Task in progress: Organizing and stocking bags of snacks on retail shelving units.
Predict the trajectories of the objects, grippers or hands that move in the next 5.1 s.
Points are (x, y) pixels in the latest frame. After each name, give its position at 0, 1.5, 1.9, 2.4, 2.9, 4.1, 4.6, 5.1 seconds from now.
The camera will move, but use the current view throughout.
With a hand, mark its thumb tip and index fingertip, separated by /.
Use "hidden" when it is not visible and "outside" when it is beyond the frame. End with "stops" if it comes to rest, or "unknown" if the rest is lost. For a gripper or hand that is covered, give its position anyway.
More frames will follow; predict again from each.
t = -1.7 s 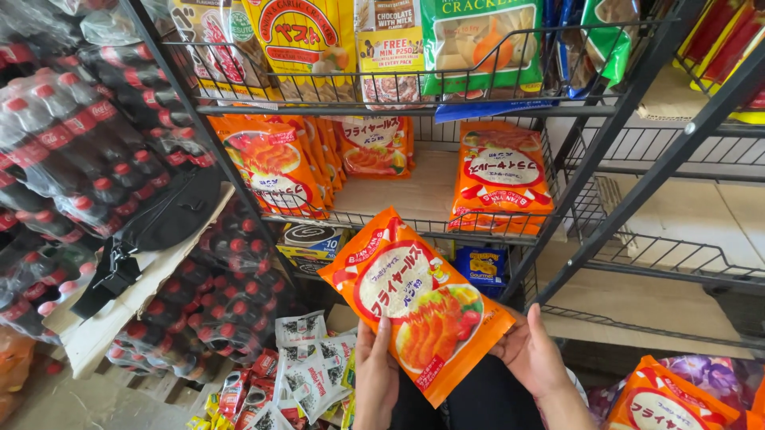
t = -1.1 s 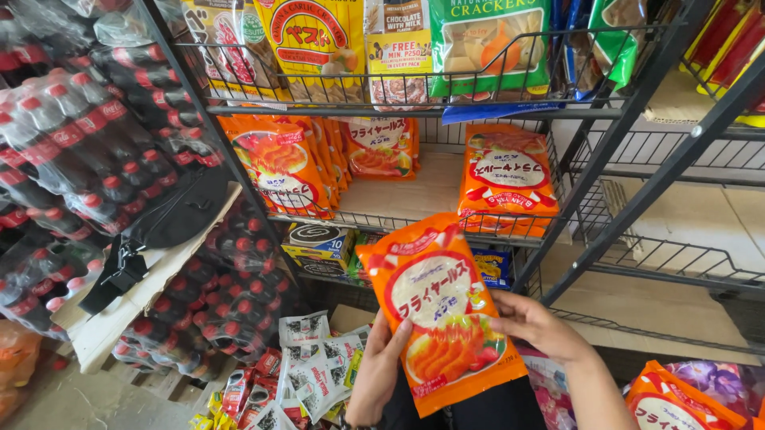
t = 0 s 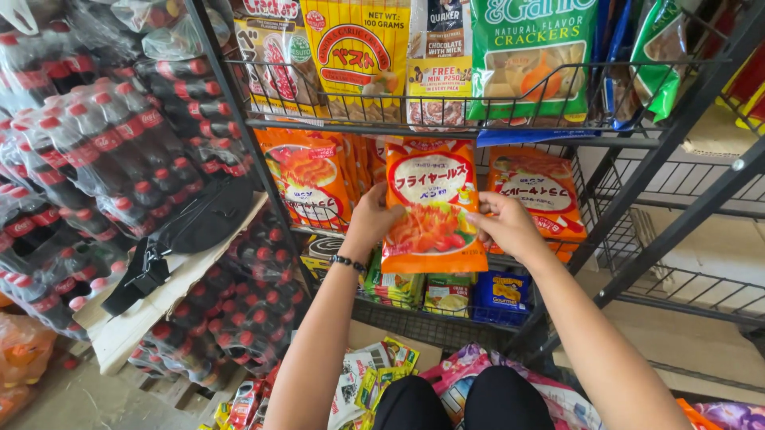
orange bag of Japanese breadcrumbs: (432, 205) (407, 176) (404, 165) stops
left hand: (402, 208)/(391, 185) (375, 182)/(366, 164) (379, 176)/(366, 158) (383, 171)/(359, 148) (408, 180)/(383, 149) (408, 186)/(381, 149) (511, 407)/(538, 407) unknown
right hand: (467, 217)/(464, 205) (433, 193)/(436, 178) (421, 181)/(430, 167) (418, 180)/(427, 169) (416, 193)/(437, 156) (425, 190)/(435, 159) (521, 233)/(522, 226) (499, 226)/(505, 222)

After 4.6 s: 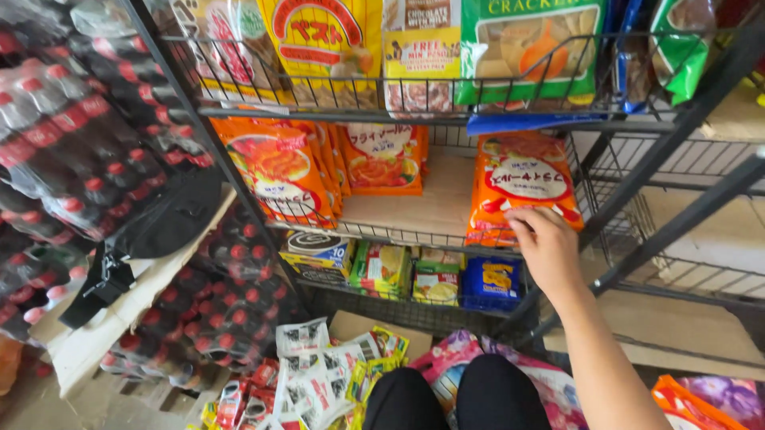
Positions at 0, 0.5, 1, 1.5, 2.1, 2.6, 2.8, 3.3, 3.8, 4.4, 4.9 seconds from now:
orange bag of Japanese breadcrumbs: (524, 179) (530, 176) (519, 191) (496, 235) (498, 260) (482, 378) (472, 411) outside outside outside (457, 413)
right hand: (514, 220)/(514, 213) (490, 212)/(496, 208) (505, 237)/(512, 234) (524, 318)/(529, 311) (542, 332)/(532, 316) (554, 365)/(541, 344) (523, 368)/(512, 353) (491, 401)/(493, 368) (479, 404)/(471, 387) (471, 414)/(464, 390) (469, 413)/(467, 386)

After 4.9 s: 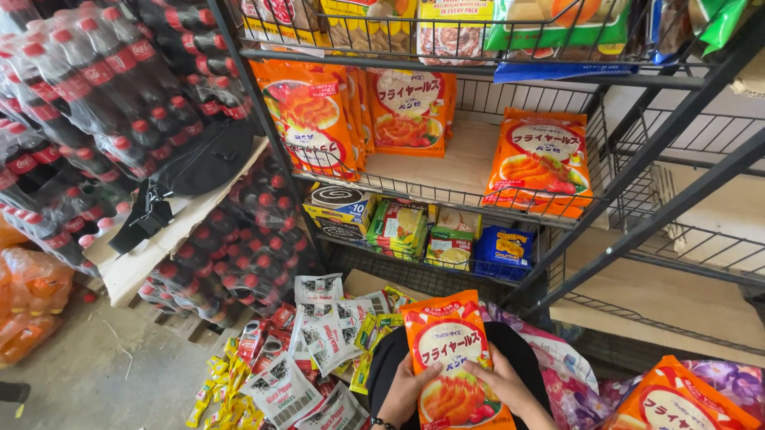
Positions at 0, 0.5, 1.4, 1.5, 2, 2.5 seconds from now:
orange bag of Japanese breadcrumbs: (455, 363) (456, 365) (455, 354) (454, 351) stops
left hand: (438, 364)/(435, 351) (436, 361)/(435, 349) (435, 370)/(427, 339) stops

